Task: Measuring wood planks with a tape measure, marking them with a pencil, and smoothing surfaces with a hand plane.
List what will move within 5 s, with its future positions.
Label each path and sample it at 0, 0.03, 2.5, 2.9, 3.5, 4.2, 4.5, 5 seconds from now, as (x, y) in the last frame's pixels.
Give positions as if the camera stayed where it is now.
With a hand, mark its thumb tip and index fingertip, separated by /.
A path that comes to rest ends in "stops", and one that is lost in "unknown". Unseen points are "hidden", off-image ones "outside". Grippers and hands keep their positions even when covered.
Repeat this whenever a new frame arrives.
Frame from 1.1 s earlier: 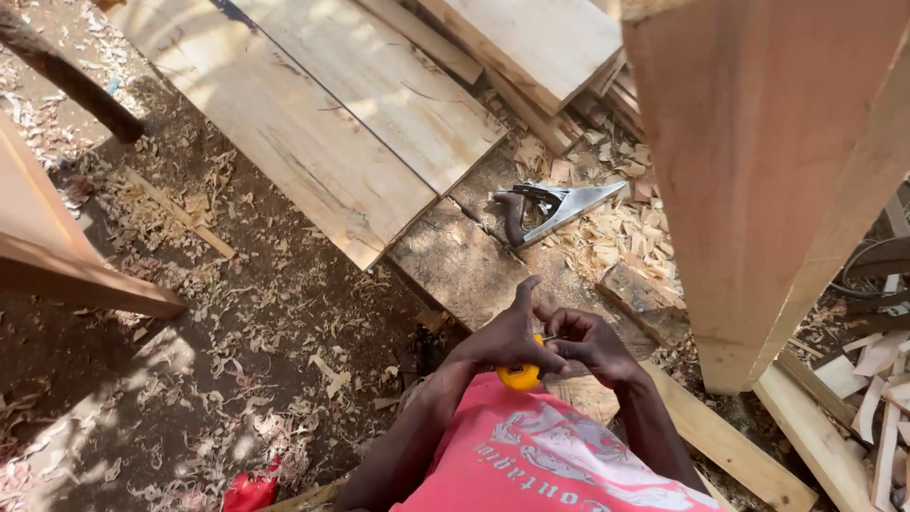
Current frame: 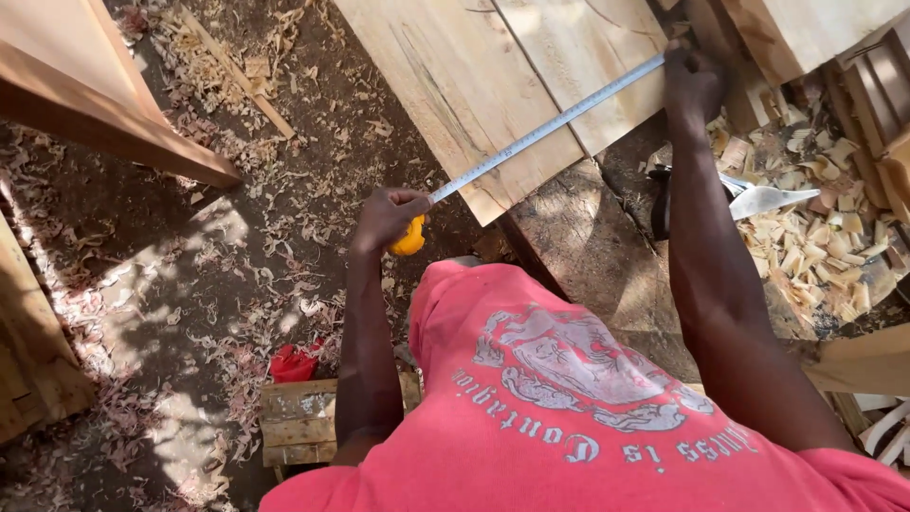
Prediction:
yellow tape measure: (407, 238) (406, 238) (433, 243) stops
left hand: (430, 203)/(431, 217) (429, 203)/(432, 214) (457, 203)/(464, 217) stops

